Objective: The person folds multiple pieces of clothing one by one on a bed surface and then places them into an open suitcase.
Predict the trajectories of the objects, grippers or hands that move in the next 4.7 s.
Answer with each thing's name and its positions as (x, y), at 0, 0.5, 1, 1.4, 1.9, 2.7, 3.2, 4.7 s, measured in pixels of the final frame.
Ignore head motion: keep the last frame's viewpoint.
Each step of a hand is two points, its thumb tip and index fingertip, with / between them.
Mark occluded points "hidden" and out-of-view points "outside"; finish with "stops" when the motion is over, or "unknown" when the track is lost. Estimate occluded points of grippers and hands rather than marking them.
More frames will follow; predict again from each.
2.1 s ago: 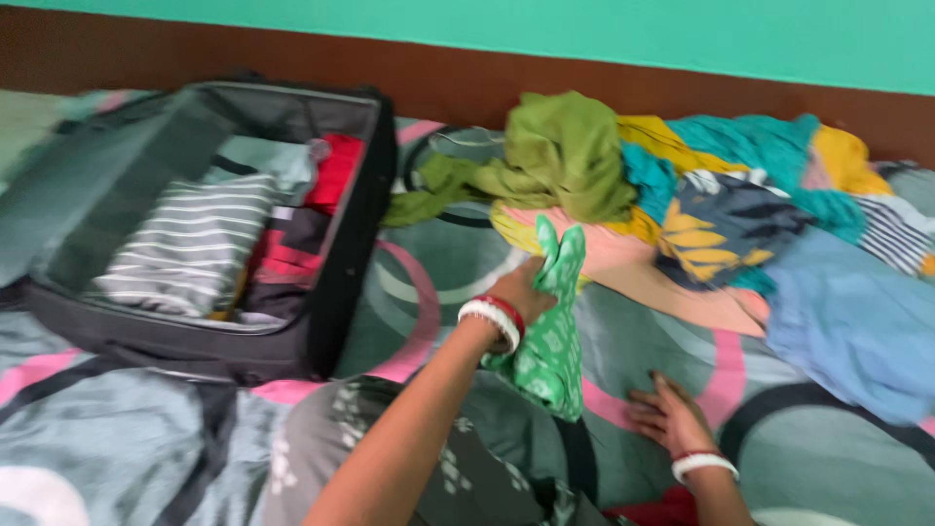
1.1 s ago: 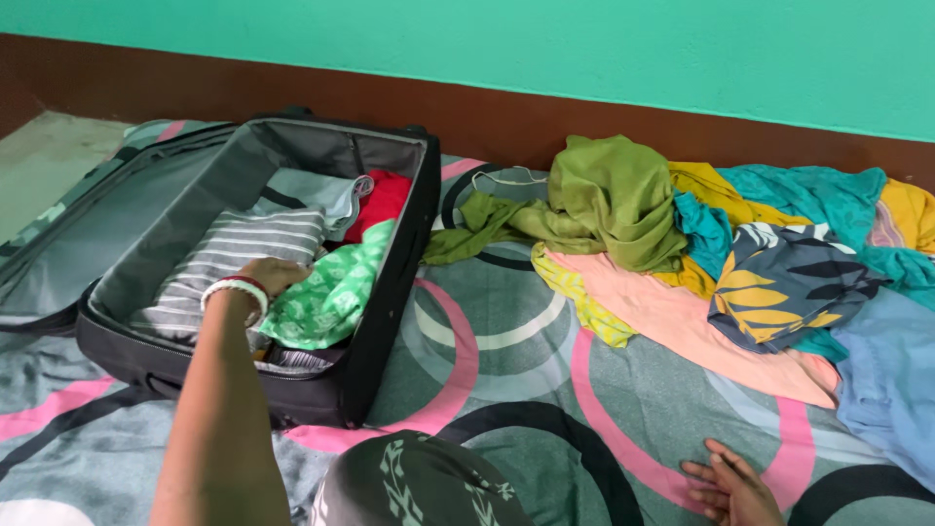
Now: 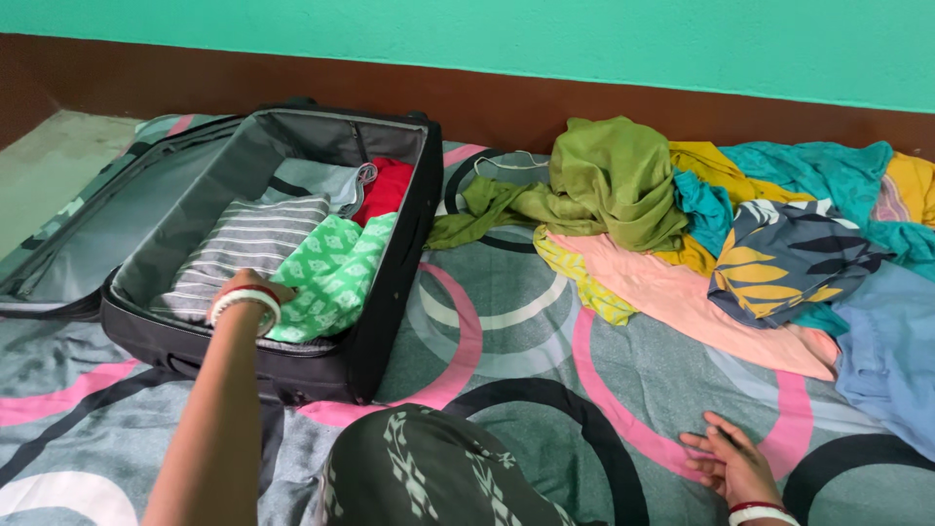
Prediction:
green cloth with white print: (330, 275) (340, 256) (336, 269) stops
navy leaf-print cloth: (789, 259) (789, 259) (789, 259) (789, 259) (794, 297) (701, 351) (701, 369) (750, 463)
left hand: (298, 291)/(244, 275) (367, 294)/(370, 266) (622, 329)/(604, 303) (678, 478)/(687, 431) (670, 419)/(652, 342) (614, 348)/(617, 343) (620, 342)/(624, 333) (715, 413)/(741, 397)
right hand: (714, 429)/(706, 417) (720, 429)/(712, 415) (712, 427)/(707, 415) (724, 340)/(734, 316) (681, 396)/(675, 386) (685, 414)/(693, 402) (735, 402)/(737, 402) (769, 440)/(779, 422)

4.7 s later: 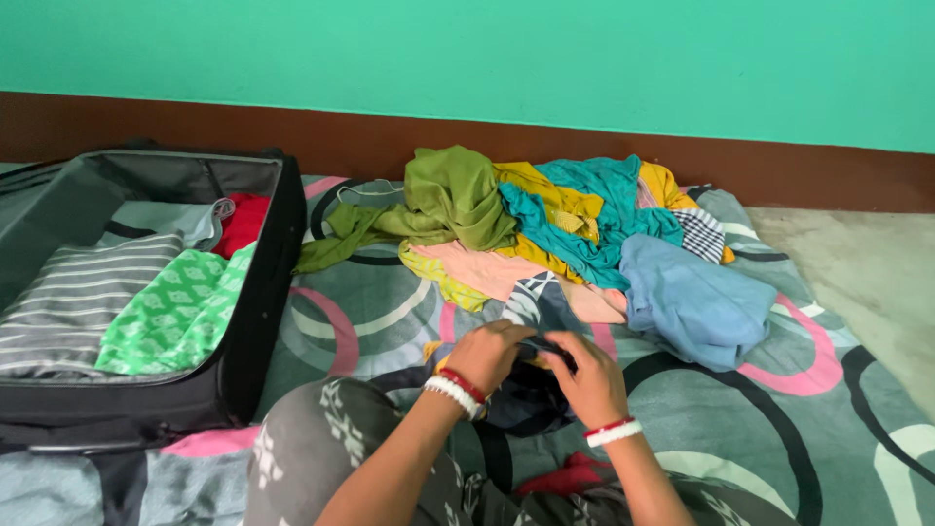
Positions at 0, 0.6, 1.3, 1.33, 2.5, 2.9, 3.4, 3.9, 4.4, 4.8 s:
navy leaf-print cloth: (529, 365) (484, 297) (487, 291) (486, 282) (475, 378) (480, 381) (477, 368) (477, 355) (478, 360) (474, 353)
left hand: (517, 346)/(532, 330) (351, 247)/(349, 231) (330, 239)/(324, 240) (329, 238)/(324, 231) (362, 340)/(334, 334) (360, 333)/(346, 341) (345, 293)/(328, 293) (376, 307)/(340, 278) (357, 337)/(324, 325) (347, 318)/(310, 338)
right hand: (550, 353)/(553, 338) (651, 340)/(652, 312) (685, 284)/(677, 261) (685, 281)/(679, 256) (613, 369)/(594, 344) (578, 370)/(594, 365) (619, 345)/(628, 341) (597, 336)/(606, 322) (585, 384)/(576, 372) (623, 375)/(644, 379)

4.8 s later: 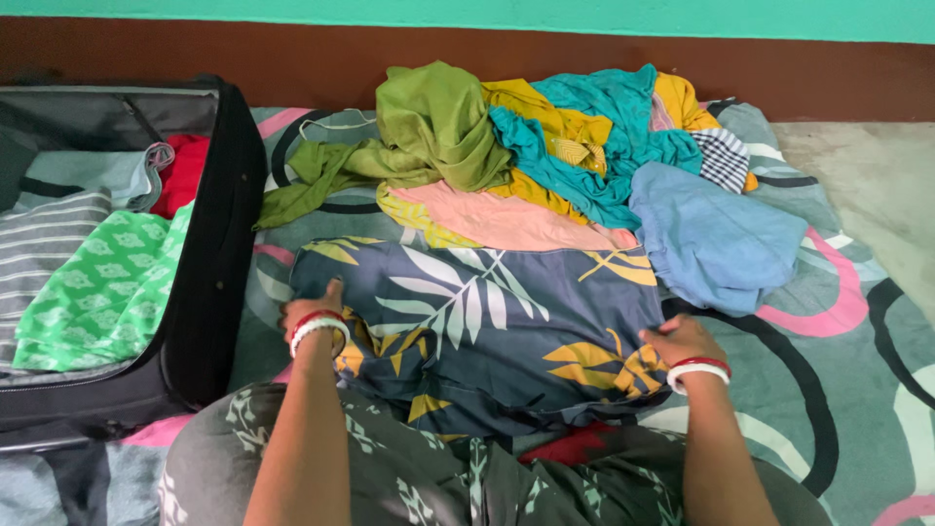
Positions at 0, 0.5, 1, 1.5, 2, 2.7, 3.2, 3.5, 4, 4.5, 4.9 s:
navy leaf-print cloth: (482, 329) (504, 327) (517, 283) (525, 199) (493, 330) (488, 339) (491, 339) (481, 342) (478, 339) (479, 340) (474, 345)
left hand: (334, 289)/(295, 313) (302, 234)/(309, 228) (257, 196)/(257, 180) (245, 183)/(262, 183) (307, 323)/(281, 318) (442, 313)/(426, 303) (459, 324)/(447, 290) (384, 327)/(376, 325) (418, 292)/(391, 270) (359, 283)/(350, 262) (459, 297)/(453, 273)
right hand: (641, 337)/(663, 340) (708, 277)/(709, 283) (800, 245)/(806, 242) (792, 211)/(776, 203) (676, 357)/(704, 336) (535, 337)/(532, 310) (533, 340)/(531, 309) (534, 333)/(538, 296) (620, 313)/(650, 303) (615, 304)/(606, 318) (604, 329)/(618, 313)

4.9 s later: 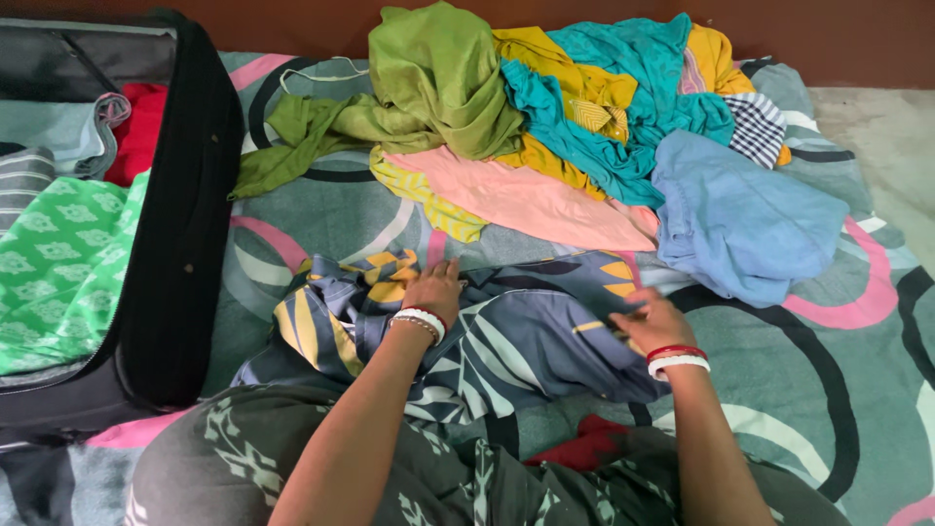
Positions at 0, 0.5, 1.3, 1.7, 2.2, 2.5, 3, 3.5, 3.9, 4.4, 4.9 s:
navy leaf-print cloth: (475, 336) (470, 340) (457, 331) (436, 331) (427, 334) (420, 339) (421, 338) (418, 338) (418, 338) (417, 338) (429, 343)
left hand: (461, 284)/(454, 256) (484, 341)/(486, 321) (513, 255)/(511, 247) (479, 274)/(487, 266) (497, 273)/(489, 277) (539, 292)/(543, 284) (554, 313)/(574, 300) (576, 324)/(578, 306) (569, 318)/(573, 302) (578, 327)/(575, 303) (552, 305)/(560, 291)
right hand: (617, 322)/(632, 304) (613, 280)/(616, 269) (585, 305)/(604, 281) (584, 331)/(587, 313) (557, 327)/(547, 312) (551, 344)/(544, 331) (594, 309)/(594, 295) (591, 310)/(599, 286) (589, 311)/(591, 281) (594, 313)/(599, 305) (586, 348)/(598, 324)

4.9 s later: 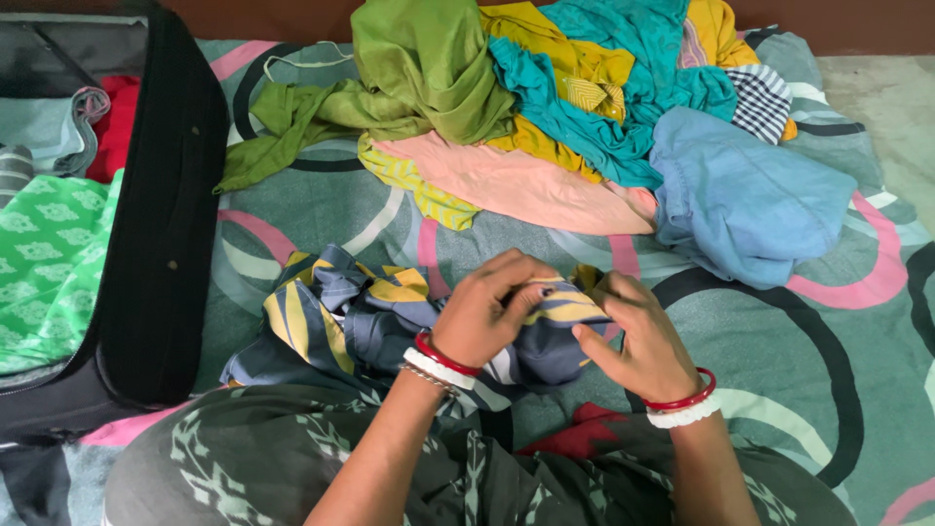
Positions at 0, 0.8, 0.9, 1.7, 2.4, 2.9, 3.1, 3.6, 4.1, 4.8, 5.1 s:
navy leaf-print cloth: (416, 330) (472, 305) (472, 310) (583, 328) (644, 226) (605, 166) (538, 7) (496, 296) (527, 281) (523, 294) (517, 286)
left hand: (540, 290)/(549, 276) (462, 226)/(456, 220) (478, 231)/(475, 225) (527, 280)/(516, 244) (516, 282)/(492, 258) (490, 90)/(476, 96) outside (503, 393)/(518, 335) (435, 320)/(391, 283) (385, 227)/(395, 219) (436, 300)/(381, 264)
right hand: (576, 334)/(589, 309) (647, 277)/(663, 256) (639, 278)/(663, 239) (922, 105)/outside outside outside outside (748, 230)/(745, 234) (793, 292)/(790, 293) (625, 294)/(640, 295) (591, 309)/(601, 306)

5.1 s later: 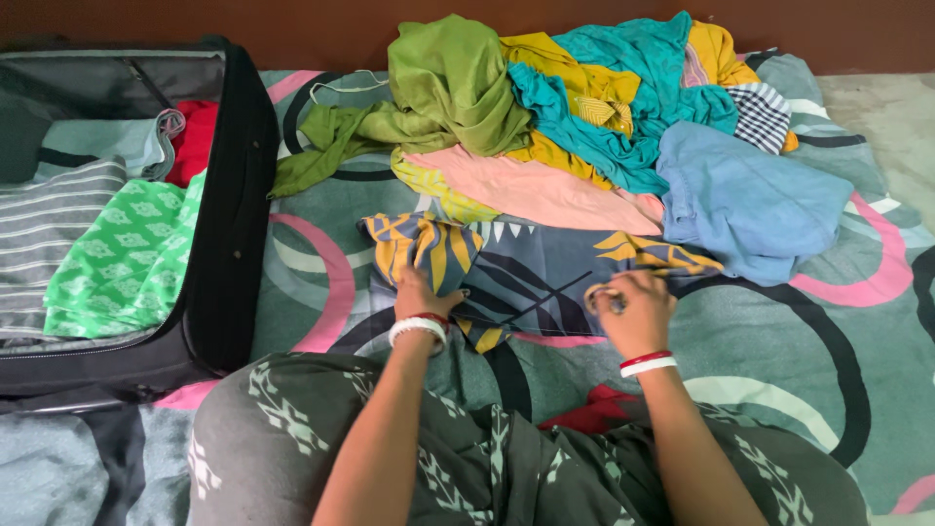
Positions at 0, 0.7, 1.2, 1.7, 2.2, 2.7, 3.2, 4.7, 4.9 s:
navy leaf-print cloth: (533, 278) (539, 271) (524, 255) (524, 278) (522, 287) (476, 230) (512, 261) (521, 268) (525, 268)
left hand: (463, 291)/(415, 260) (458, 286)/(446, 271) (418, 257)/(390, 259) (345, 303)/(338, 304) (404, 265)/(396, 254) (376, 239)/(361, 236) (372, 268)/(357, 260) (361, 264)/(344, 276) (359, 264)/(343, 277)
right hand: (600, 297)/(609, 295) (517, 287)/(518, 274) (572, 211)/(574, 202) (537, 311)/(535, 296) (518, 247)/(527, 262) (472, 70)/(489, 69) (407, 243)/(421, 242) (584, 313)/(599, 297) (597, 302)/(599, 295)

